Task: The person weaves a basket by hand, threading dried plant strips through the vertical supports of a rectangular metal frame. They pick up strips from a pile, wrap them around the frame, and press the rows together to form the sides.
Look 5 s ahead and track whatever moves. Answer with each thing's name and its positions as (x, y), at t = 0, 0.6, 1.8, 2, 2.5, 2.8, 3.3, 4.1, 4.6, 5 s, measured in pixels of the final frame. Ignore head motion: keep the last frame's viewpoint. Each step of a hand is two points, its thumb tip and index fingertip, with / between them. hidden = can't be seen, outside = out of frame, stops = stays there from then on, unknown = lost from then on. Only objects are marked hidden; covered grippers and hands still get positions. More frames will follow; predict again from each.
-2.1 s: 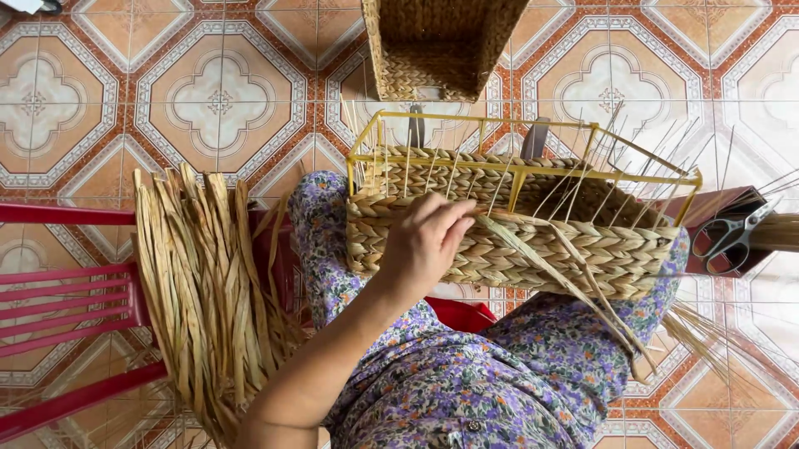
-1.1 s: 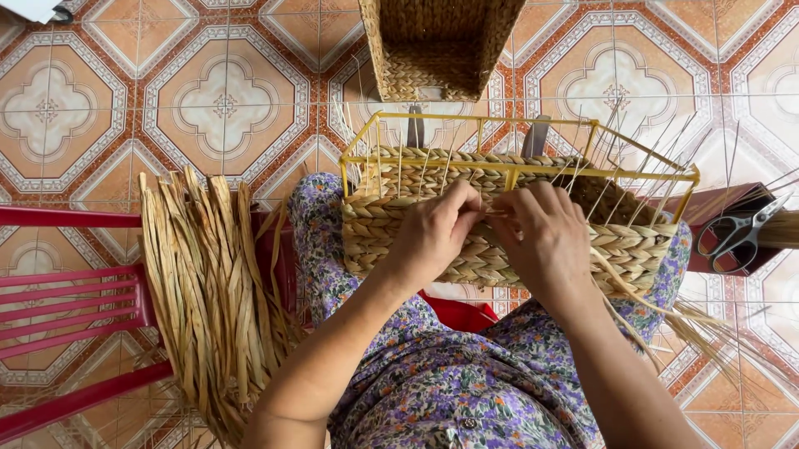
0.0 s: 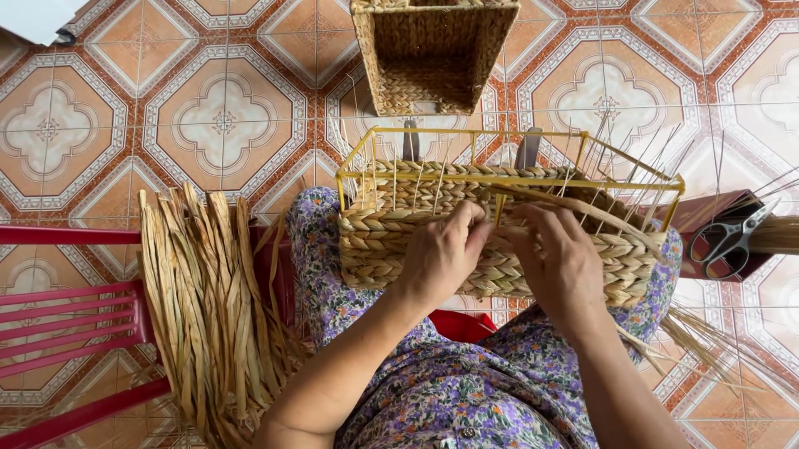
small bunch of dried weaving strips: (562, 210) (534, 256) (525, 253) (527, 252) (535, 266) (537, 263) (581, 238) (567, 264) (555, 250) (570, 240)
left hand: (489, 224)/(477, 219) (489, 211)/(489, 208) (482, 219)/(469, 174) (465, 222)/(458, 191) (470, 229)/(488, 213) (475, 228)/(502, 218) (502, 228)/(507, 226) (489, 233)/(504, 224) (515, 222)/(521, 217) (514, 213)/(517, 208)
right hand: (514, 233)/(523, 212) (522, 204)/(521, 183) (534, 239)/(532, 221) (566, 226)/(554, 223) (614, 256)/(611, 249) (569, 288)/(566, 267) (611, 263)/(606, 238) (542, 233)/(539, 236) (562, 253)/(587, 221) (552, 270)/(568, 253)

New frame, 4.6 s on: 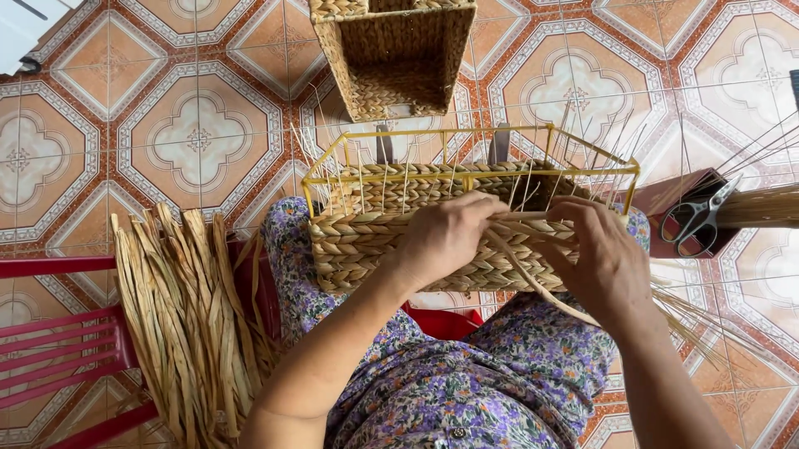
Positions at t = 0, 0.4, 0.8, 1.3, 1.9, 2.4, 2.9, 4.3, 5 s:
partly woven basket with yellow metal frame: (467, 212) (468, 211) (467, 214) (468, 212) (468, 211) (476, 218) (482, 219) (468, 214) (468, 209)
small bunch of dried weaving strips: (531, 243) (544, 232) (553, 226) (555, 221) (551, 255) (554, 247) (553, 242) (573, 263) (556, 261)
left hand: (490, 219)/(496, 213) (488, 210)/(491, 204) (510, 221)/(504, 225) (492, 220)/(492, 212) (519, 223)/(524, 219) (231, 230)/(230, 216) (234, 287)/(236, 284) (507, 230)/(505, 211) (495, 250)/(493, 243)
right hand: (537, 245)/(558, 212) (528, 263)/(543, 245) (529, 246)/(532, 233) (525, 225)/(522, 216) (568, 239)/(582, 229) (610, 240)/(614, 236) (607, 240)/(608, 237) (710, 318)/(716, 311) (509, 239)/(515, 213)

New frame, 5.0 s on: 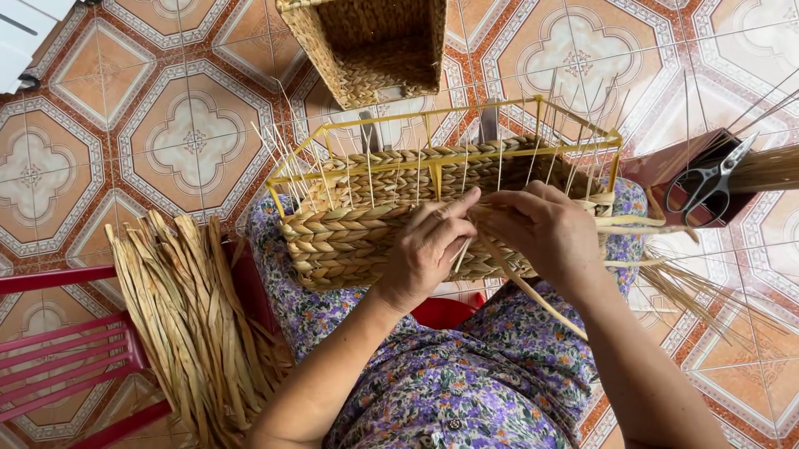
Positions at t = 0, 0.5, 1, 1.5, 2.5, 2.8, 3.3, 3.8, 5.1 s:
small bunch of dried weaving strips: (537, 243) (536, 217) (544, 183) (560, 191) (568, 212) (577, 185) (573, 188) (558, 240) (589, 227)
left hand: (473, 236)/(468, 230) (480, 197)/(473, 187) (491, 201)/(479, 203) (486, 201)/(492, 192) (511, 230)/(523, 198) (511, 204)/(502, 202) (511, 206)/(515, 194) (529, 212)/(533, 201) (517, 207)/(523, 206)
right hand: (488, 224)/(493, 196) (498, 260)/(519, 225) (524, 227)/(521, 214) (527, 229)/(519, 224) (554, 244)/(551, 226) (539, 245)/(538, 232) (541, 215)/(532, 211) (565, 225)/(587, 210) (547, 214)/(551, 179)

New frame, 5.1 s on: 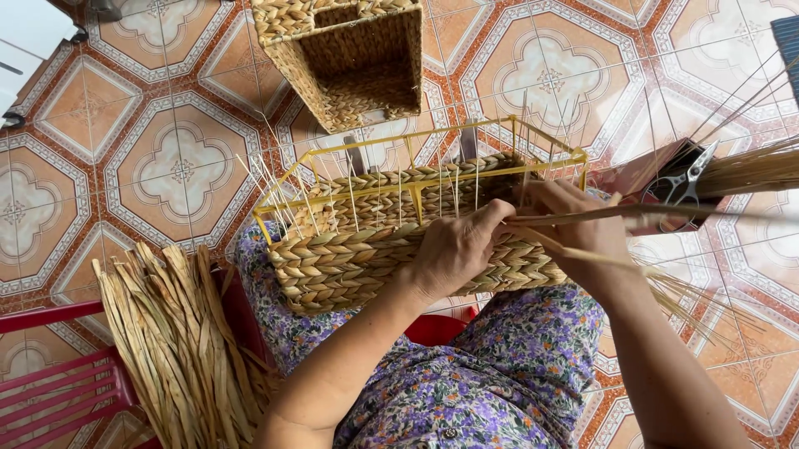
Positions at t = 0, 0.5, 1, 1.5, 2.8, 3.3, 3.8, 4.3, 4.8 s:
small bunch of dried weaving strips: (568, 231) (554, 231) (554, 232) (568, 233) (575, 234) (571, 242) (582, 227) (579, 211) (601, 209)
left hand: (498, 214)/(503, 214) (519, 216)/(520, 213) (511, 217)/(505, 194) (518, 204)/(512, 191) (539, 205)/(539, 202) (532, 207)/(537, 200) (533, 196)/(525, 180) (550, 209)/(539, 208) (546, 221)/(542, 218)
right hand: (529, 220)/(530, 186) (552, 235)/(572, 196) (563, 245)/(575, 230) (571, 288)/(559, 257) (592, 219)/(584, 207) (593, 230)/(606, 223) (570, 271)/(575, 246) (579, 219)/(575, 208) (565, 212)/(562, 202)

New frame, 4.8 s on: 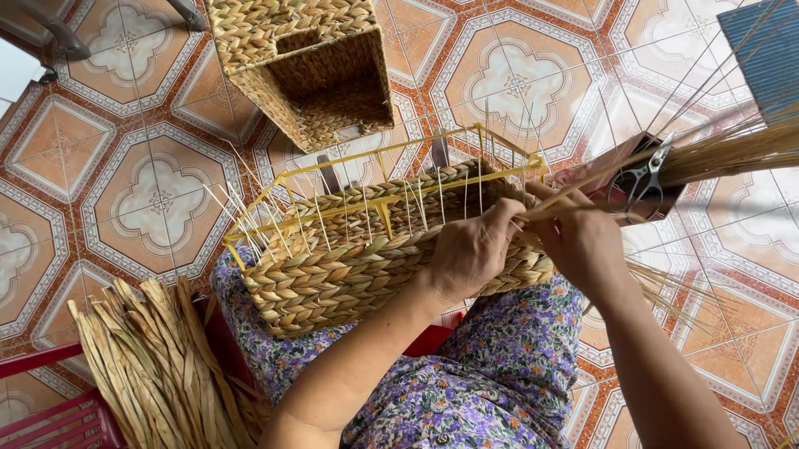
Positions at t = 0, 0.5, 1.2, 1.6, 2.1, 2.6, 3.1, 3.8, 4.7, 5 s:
small bunch of dried weaving strips: (568, 202) (567, 221) (556, 222) (557, 221) (561, 195) (551, 176) (574, 222) (562, 190) (559, 212) (563, 209)
left hand: (516, 218)/(513, 216) (527, 209)/(526, 208) (504, 211)/(497, 198) (542, 225)/(545, 206) (538, 207)/(525, 209) (539, 215)/(524, 202) (536, 201)/(524, 199) (532, 198)/(520, 210) (449, 211)/(459, 194) (522, 225)/(531, 215)
right hand: (535, 208)/(532, 197) (561, 219)/(554, 213) (569, 236)/(589, 204) (569, 240)/(562, 226) (558, 201)/(560, 183) (547, 201)/(531, 182) (601, 190)/(588, 179) (541, 191)/(529, 172) (583, 187)/(570, 174) (606, 174)/(602, 176)

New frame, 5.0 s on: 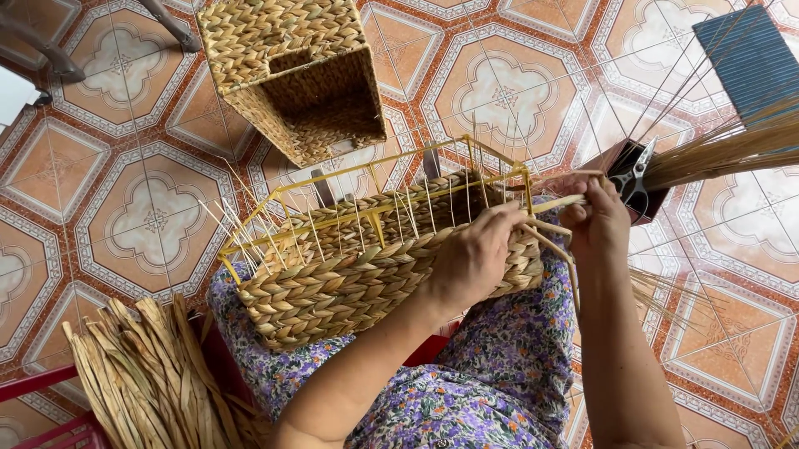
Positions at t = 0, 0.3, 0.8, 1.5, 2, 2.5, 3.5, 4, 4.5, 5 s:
partly woven basket with yellow metal frame: (381, 243) (379, 243) (382, 240) (380, 240) (444, 240) (421, 280) (408, 330) (405, 322) (408, 322) (402, 332)
small bunch of dried weaving strips: (552, 215) (570, 213) (560, 207) (551, 192) (461, 269) (367, 373) (345, 360) (367, 376) (366, 374) (376, 358)
left hand: (513, 231)/(521, 221) (513, 214)/(520, 207) (513, 206)/(527, 195) (536, 180)/(528, 177) (338, 262)/(301, 273) (303, 358)/(295, 336) (329, 341)/(325, 340) (332, 369)/(335, 358) (316, 349)/(308, 346) (369, 362)/(367, 354)
right hand: (592, 179)/(588, 181) (706, 181)/(701, 179) (553, 241)/(557, 213) (560, 187)/(555, 178) (628, 228)/(570, 180) (535, 342)/(535, 279) (342, 430)/(329, 437) (406, 360)/(407, 330) (412, 358)/(404, 353) (397, 382)/(380, 374)

